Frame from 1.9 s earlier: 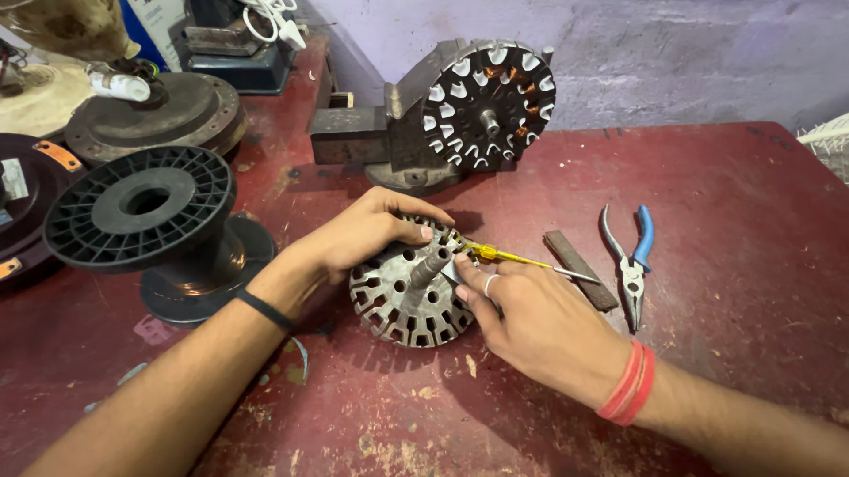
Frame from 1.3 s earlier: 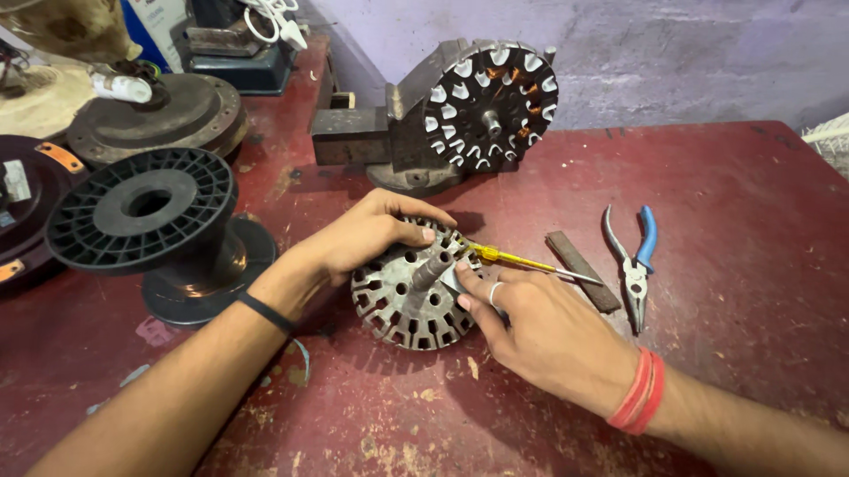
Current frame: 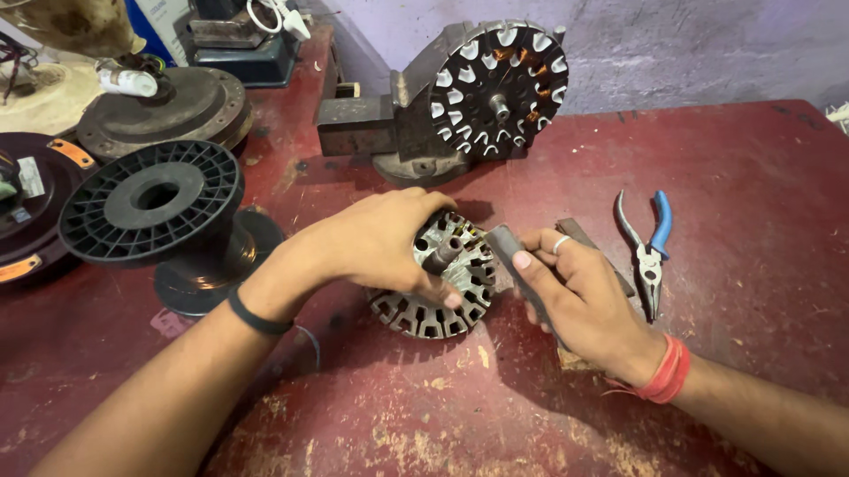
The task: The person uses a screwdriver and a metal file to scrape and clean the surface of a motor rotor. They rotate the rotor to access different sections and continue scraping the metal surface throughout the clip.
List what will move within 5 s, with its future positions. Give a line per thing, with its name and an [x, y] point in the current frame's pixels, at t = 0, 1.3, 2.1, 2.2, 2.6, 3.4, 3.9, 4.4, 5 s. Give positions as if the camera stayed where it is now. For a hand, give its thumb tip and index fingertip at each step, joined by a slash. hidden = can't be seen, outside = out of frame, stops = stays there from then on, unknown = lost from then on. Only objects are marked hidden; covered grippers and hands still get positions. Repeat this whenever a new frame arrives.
flat steel scraper blade: [523, 276] [472, 290] [481, 291] [477, 291] stops
left hand: [446, 305]/[447, 211] [458, 324]/[451, 225] stops
right hand: [515, 257]/[502, 255] [485, 310]/[470, 275] [484, 308]/[466, 275] [485, 312]/[470, 281] [482, 311]/[466, 273] [479, 303]/[464, 267] [484, 306]/[464, 267] [488, 302]/[470, 270] [489, 307]/[473, 272]

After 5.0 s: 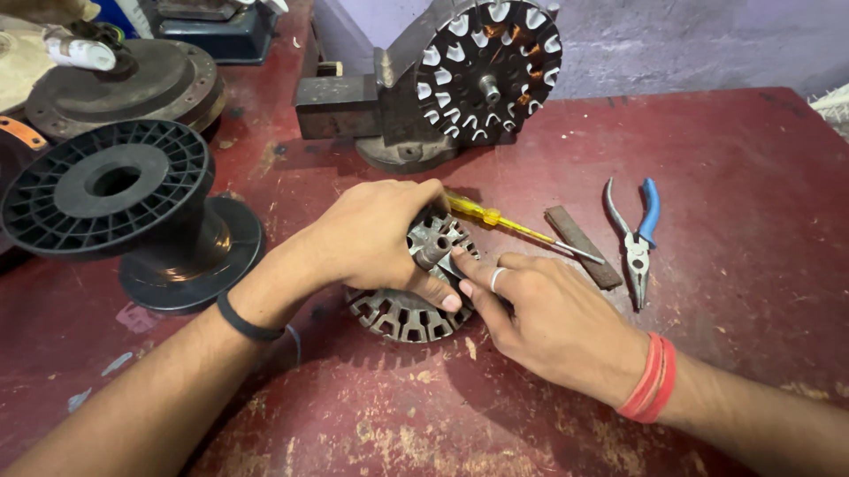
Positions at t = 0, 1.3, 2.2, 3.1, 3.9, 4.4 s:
left hand: [452, 311]/[437, 214] [450, 315]/[446, 214] [444, 321]/[449, 219] [443, 320]/[454, 219] [442, 323]/[451, 220] [452, 313]/[460, 205]

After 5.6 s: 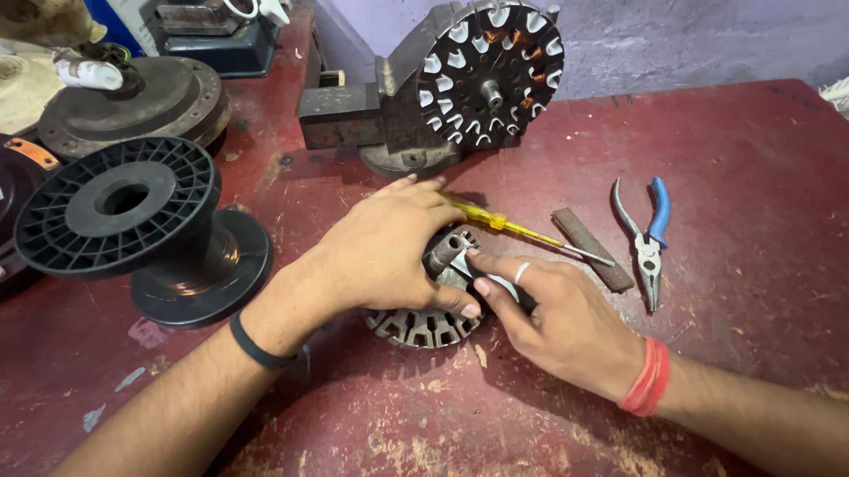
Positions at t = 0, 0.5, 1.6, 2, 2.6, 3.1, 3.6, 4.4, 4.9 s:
flat steel scraper blade: [501, 288] [501, 283] [545, 285] stops
left hand: [465, 313]/[460, 218] [473, 318]/[457, 223] [459, 327]/[476, 243] [444, 324]/[476, 253] [457, 296]/[469, 269] [457, 300]/[471, 270] [457, 300]/[470, 270] stops
right hand: [483, 290]/[470, 257] [490, 290]/[475, 259] [533, 308]/[503, 274] [539, 294]/[508, 259] [536, 295]/[510, 267] [536, 292]/[511, 268] [541, 294]/[510, 271] [536, 297]/[509, 273] [538, 298]/[506, 277]

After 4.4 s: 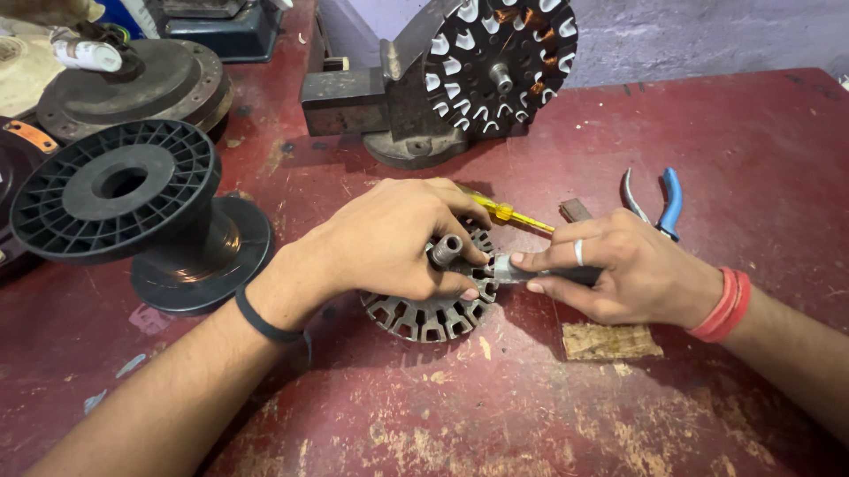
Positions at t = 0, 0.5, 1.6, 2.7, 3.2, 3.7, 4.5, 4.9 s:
slotted metal motor rotor with shaft: [430, 280] [430, 280] [428, 263] [419, 266] [415, 279] [422, 279] stops
flat steel scraper blade: [554, 273] [558, 273] [599, 206] [528, 259] [474, 282] [464, 286] [460, 280] [453, 290]
left hand: [461, 290]/[476, 262] [460, 290]/[472, 264] [394, 99]/[408, 158] [439, 181]/[448, 189] [469, 233]/[460, 202] [473, 230]/[460, 203] [466, 227]/[457, 201] [465, 227]/[457, 201]
right hand: [544, 289]/[518, 264] [547, 291]/[514, 268] [598, 202]/[602, 164] [521, 290]/[502, 252] [496, 320]/[466, 287] [482, 321]/[455, 284] [488, 308]/[469, 278] [478, 315]/[461, 284]

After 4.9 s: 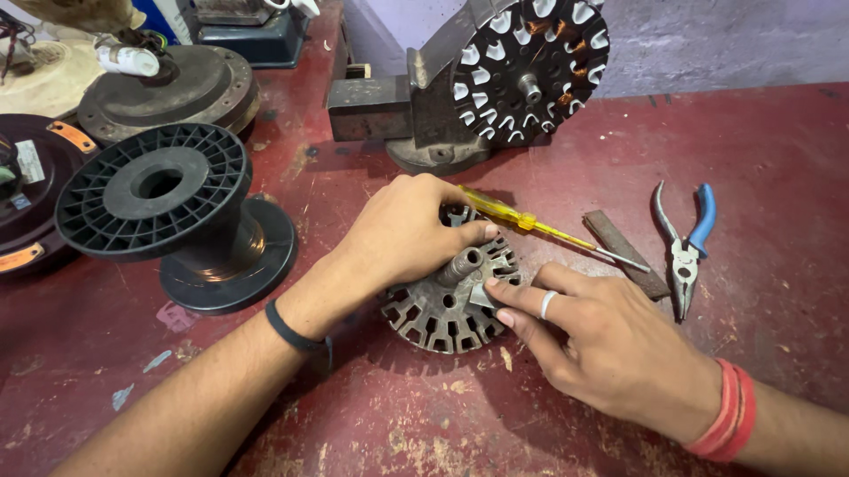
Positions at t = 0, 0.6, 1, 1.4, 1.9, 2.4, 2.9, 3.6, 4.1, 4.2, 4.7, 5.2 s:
flat steel scraper blade: [494, 297] [494, 287] [503, 294] [539, 342] [590, 353] [633, 350] stops
rusty flat metal file: [626, 254] [626, 254] [626, 254] [626, 254] [626, 254] [626, 254] [627, 252] [627, 249] [623, 233] [614, 243] [619, 232] [606, 207]
left hand: [492, 233]/[483, 208] [489, 229]/[479, 212] [491, 232]/[480, 209] [487, 232]/[473, 210] [451, 100]/[445, 133] [407, 44]/[503, 42] [500, 70]/[629, 119] [479, 162]/[520, 72] [498, 296]/[510, 159] [505, 274]/[490, 144] [432, 240]/[410, 159] [419, 219]/[407, 170]
right hand: [506, 322]/[488, 291] [503, 312]/[484, 280] [519, 316]/[494, 283] [521, 342]/[512, 322] [541, 319]/[578, 330] [632, 183]/[630, 171] [638, 264]/[698, 111] [604, 228]/[627, 223] [619, 204]/[638, 174] [621, 207]/[633, 176] [613, 235]/[620, 195] [606, 222]/[625, 155]

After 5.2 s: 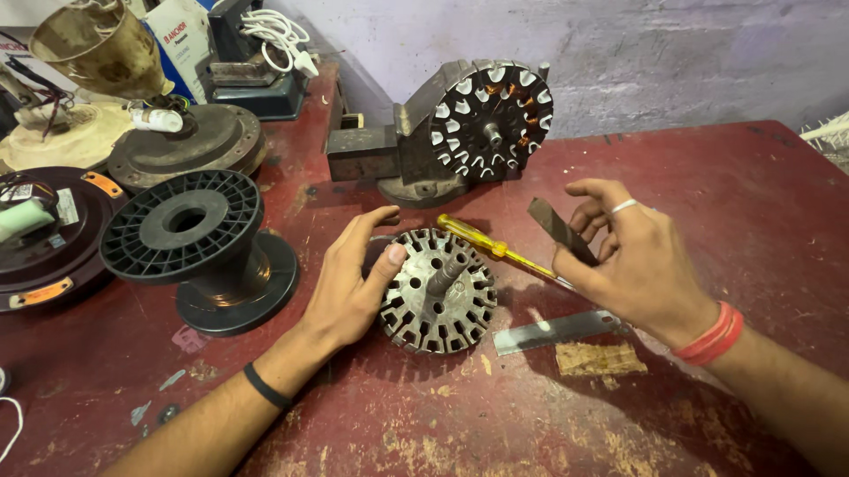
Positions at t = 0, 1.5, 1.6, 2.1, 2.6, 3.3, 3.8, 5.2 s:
rusty flat metal file: [565, 235] [480, 325] [480, 326] [481, 345] [475, 350] [477, 364] [482, 338] [482, 360]
left hand: [403, 248]/[394, 207] [433, 298]/[416, 224] [441, 316]/[421, 219] [433, 366]/[428, 223] [433, 365]/[431, 226] [433, 360]/[429, 225] [437, 353]/[431, 228] [438, 352]/[433, 232]
right hand: [564, 247]/[574, 191] [511, 342]/[488, 304] [503, 351]/[479, 293] [481, 391]/[461, 306] [486, 393]/[460, 317] [476, 406]/[458, 326] [472, 382]/[468, 309] [479, 392]/[469, 326]

